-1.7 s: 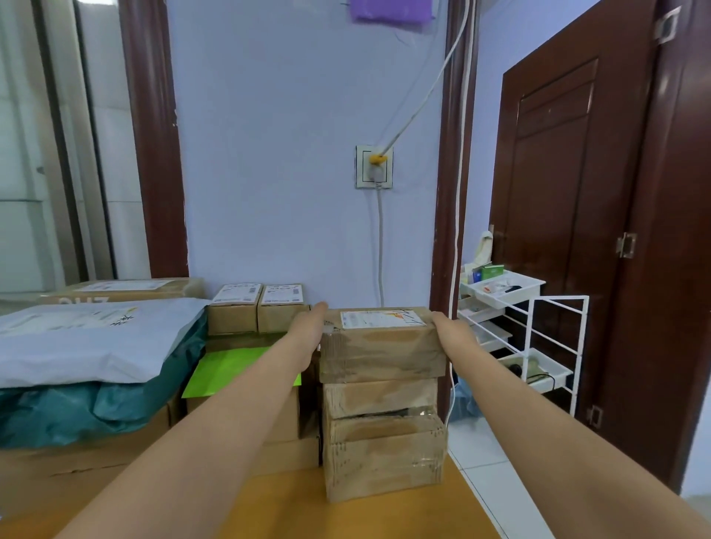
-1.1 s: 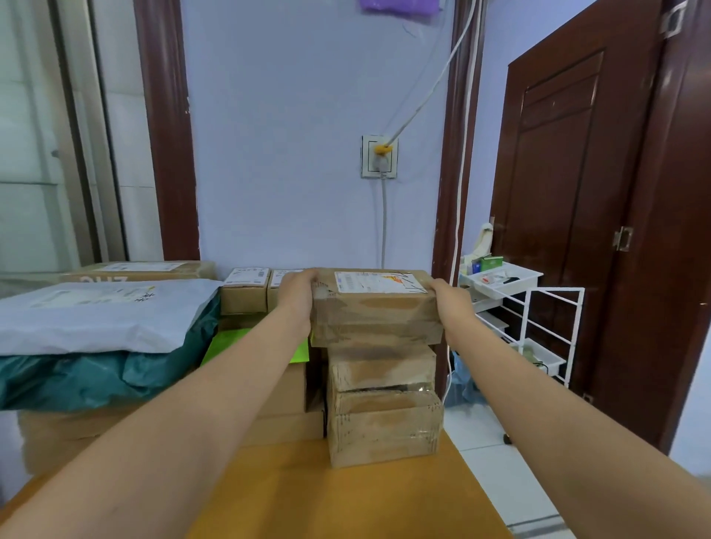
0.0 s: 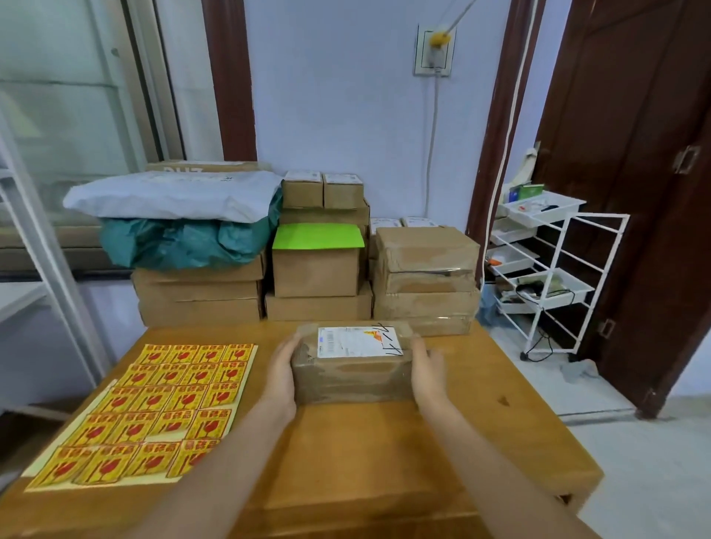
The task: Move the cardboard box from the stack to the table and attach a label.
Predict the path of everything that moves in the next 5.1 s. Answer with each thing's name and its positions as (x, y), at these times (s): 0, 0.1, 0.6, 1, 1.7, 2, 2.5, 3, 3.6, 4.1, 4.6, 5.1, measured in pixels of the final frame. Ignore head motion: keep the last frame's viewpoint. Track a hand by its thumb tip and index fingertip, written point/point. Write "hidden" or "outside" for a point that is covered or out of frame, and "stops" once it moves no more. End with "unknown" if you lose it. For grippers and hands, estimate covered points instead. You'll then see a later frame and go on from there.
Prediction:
yellow and red fragile sticker: (221, 396) (221, 396) (221, 396) (221, 396) (221, 396) (221, 396) (221, 396) (217, 387) (221, 383) (223, 357) (352, 318) (356, 329)
left hand: (302, 331)/(307, 336) (298, 335)/(301, 337) (288, 340)/(292, 339) (288, 342)/(292, 341) (231, 340)/(237, 341) (206, 391)/(210, 379) (216, 405)/(215, 383) (218, 406)/(201, 366) (219, 405)/(203, 366) (208, 395)/(201, 369) (270, 349)/(263, 332) (343, 314)/(336, 315)
right hand: (415, 334)/(404, 357) (418, 340)/(401, 353) (414, 348)/(397, 349) (410, 345)/(396, 350) (362, 357)/(356, 344) (245, 404)/(241, 379) (227, 397)/(226, 379) (234, 380)/(235, 379) (237, 380)/(241, 376) (240, 351)/(245, 351) (369, 315)/(370, 318) (374, 322)/(374, 327)

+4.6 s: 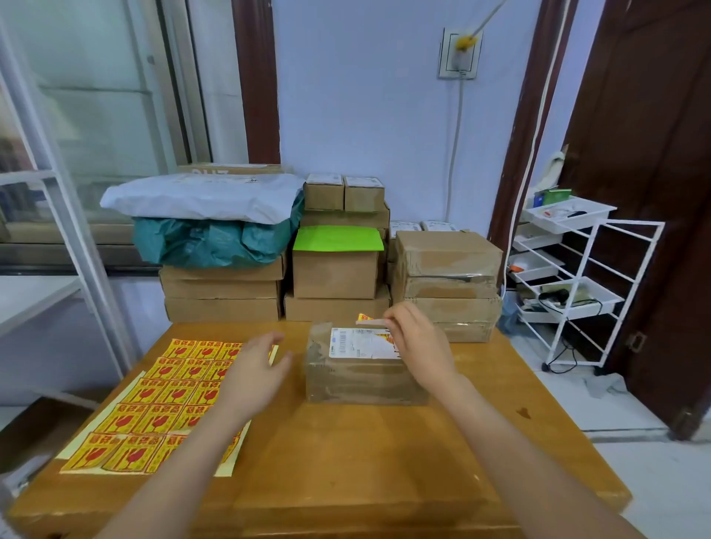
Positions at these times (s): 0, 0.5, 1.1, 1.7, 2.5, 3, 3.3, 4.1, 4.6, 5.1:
cardboard box with white shipping label: (364, 365) (364, 365) (364, 365) (364, 365) (364, 365) (364, 365) (364, 365) (364, 365) (358, 354) (338, 339)
yellow and red fragile sticker: (370, 321) (374, 333) (372, 338) (372, 340) (373, 342) (373, 343) (372, 343) (372, 344) (344, 307) (344, 307)
left hand: (289, 349)/(283, 331) (361, 317)/(355, 317) (358, 329)/(356, 316) (361, 333)/(359, 316) (359, 336)/(358, 317) (368, 347)/(352, 313) (369, 340)/(348, 316) (352, 327)/(347, 317) (339, 318)/(336, 318) (305, 334)/(299, 334)
right hand: (388, 319)/(389, 323) (393, 326)/(392, 331) (386, 336)/(385, 343) (384, 339)/(385, 344) (388, 343)/(387, 348) (392, 342)/(383, 345) (386, 340)/(371, 338) (393, 339)/(383, 335) (401, 337)/(403, 334) (392, 329)/(385, 320)

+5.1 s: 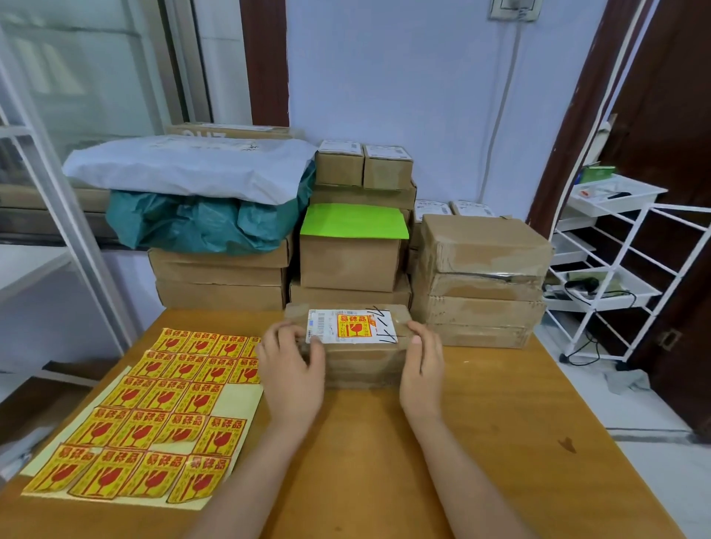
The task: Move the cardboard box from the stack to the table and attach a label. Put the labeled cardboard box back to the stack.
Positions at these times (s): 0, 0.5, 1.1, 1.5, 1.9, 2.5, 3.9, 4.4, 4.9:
cardboard box with white shipping label: (350, 347) (349, 329) (353, 321) (339, 317) stops
taped cardboard box with dark split seam: (483, 256) (483, 256) (483, 256) (483, 256) (483, 256) (491, 263) (400, 396) (403, 383) (404, 381)
left hand: (312, 336)/(305, 336) (317, 318)/(311, 317) (316, 315)/(295, 301) (364, 319)/(351, 302) (430, 242)/(419, 241) (431, 229)/(441, 238) (349, 355)/(350, 360) (350, 344)/(345, 349) (349, 339)/(345, 350)
right hand: (415, 337)/(406, 322) (403, 334)/(409, 311) (404, 339)/(418, 307) (423, 335)/(425, 306) (564, 243)/(579, 229) (566, 233)/(555, 249) (459, 375)/(450, 356) (459, 361)/(449, 350) (456, 355)/(448, 349)

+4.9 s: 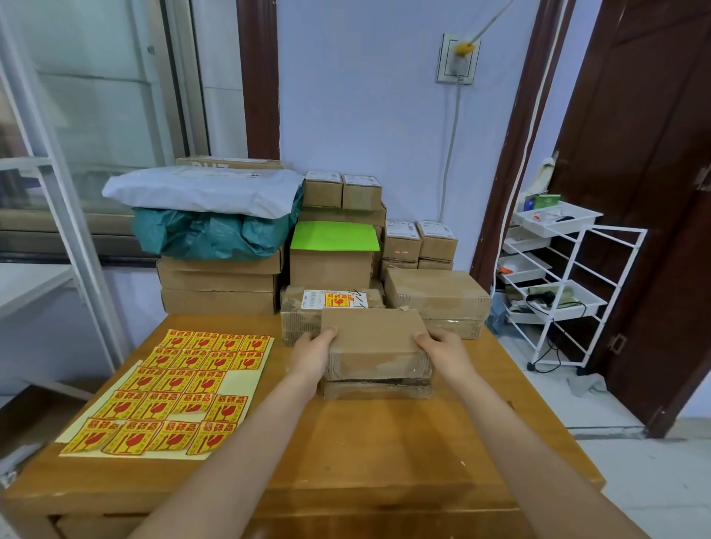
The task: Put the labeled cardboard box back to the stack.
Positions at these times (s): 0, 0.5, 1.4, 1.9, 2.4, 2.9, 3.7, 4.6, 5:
yellow and red fragile sticker: (211, 439) (211, 439) (211, 439) (217, 434) (236, 391) (342, 315) (379, 308) (370, 327) (374, 326)
left hand: (333, 325)/(330, 335) (275, 322)/(265, 313) (216, 391)/(228, 377) (215, 396)/(225, 397) (213, 391)/(229, 388) (266, 329)/(275, 335) (373, 295)/(371, 303) (366, 309)/(365, 321) (369, 313)/(368, 319)
right hand: (418, 334)/(412, 332) (311, 317)/(306, 306) (221, 440)/(221, 414) (229, 427)/(231, 426) (250, 391)/(245, 390) (364, 315)/(366, 312) (406, 299)/(401, 295) (380, 313)/(379, 322) (386, 317)/(387, 326)

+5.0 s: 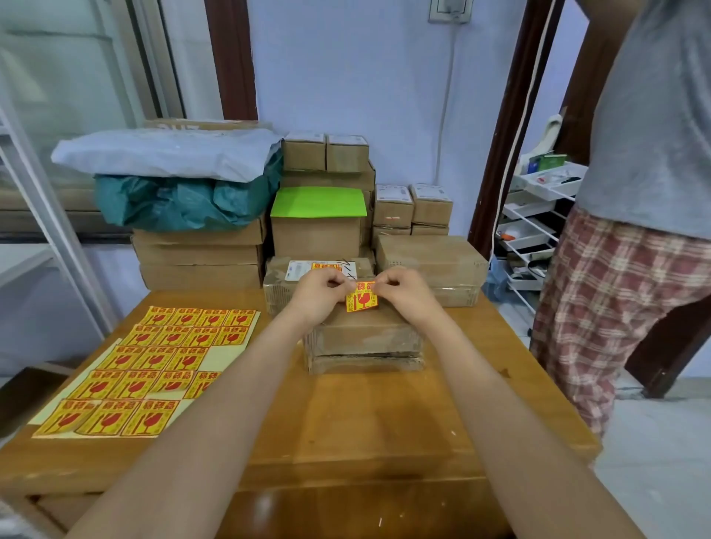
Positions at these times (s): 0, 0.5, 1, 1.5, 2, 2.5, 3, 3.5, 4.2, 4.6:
left hand: (354, 282)/(354, 289) (353, 284)/(349, 293) (357, 288)/(348, 296) (357, 291)/(347, 295) (356, 291)/(348, 291) (358, 302)/(356, 279) (346, 309)/(351, 279) (354, 294)/(348, 274) (343, 286)/(343, 279) (347, 297)/(348, 278)
right hand: (373, 286)/(375, 296) (368, 290)/(374, 297) (368, 294)/(374, 299) (369, 297)/(374, 299) (366, 298)/(371, 282) (356, 304)/(362, 279) (374, 308)/(361, 277) (358, 297)/(353, 277) (366, 290)/(350, 278) (372, 301)/(359, 277)

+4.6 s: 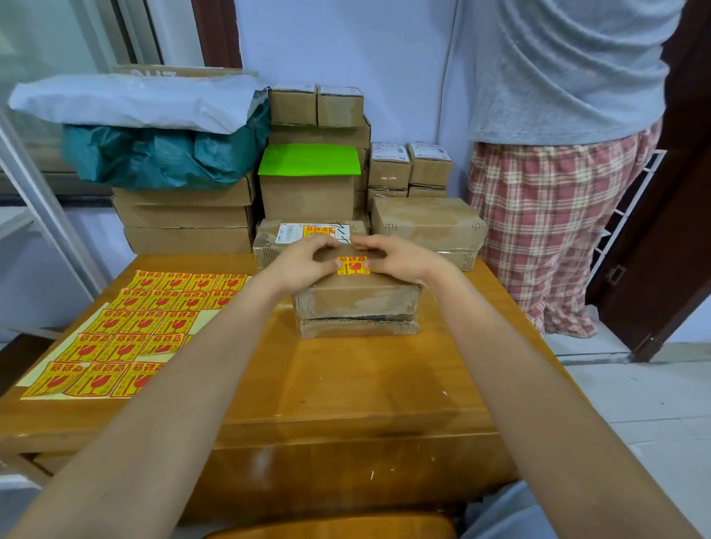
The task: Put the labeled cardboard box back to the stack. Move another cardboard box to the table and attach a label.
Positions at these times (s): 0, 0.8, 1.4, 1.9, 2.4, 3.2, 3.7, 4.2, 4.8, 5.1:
taped cardboard box with dark split seam: (357, 293) (357, 293) (341, 247) (314, 220) (311, 214) stops
plain taped cardboard box: (429, 230) (429, 230) (429, 230) (429, 230) (429, 230) (429, 230) (429, 230) (438, 227) (463, 244) (474, 260)
yellow and red fragile sticker: (353, 264) (310, 187) stops
left hand: (339, 259)/(340, 240) (287, 266)/(280, 253) (283, 244)/(272, 225) (260, 204)/(259, 205) (258, 194)/(258, 195) (290, 274)/(283, 282) (410, 273)/(404, 250) (417, 247)/(390, 221) (405, 232)/(407, 241) (405, 241)/(404, 255)
right hand: (365, 264)/(352, 239) (418, 265)/(424, 248) (396, 236)/(398, 215) (358, 200)/(368, 198) (345, 189)/(362, 185) (376, 242)/(380, 235) (452, 264)/(448, 266) (459, 239)/(489, 217) (515, 226)/(502, 235) (513, 245)/(499, 252)

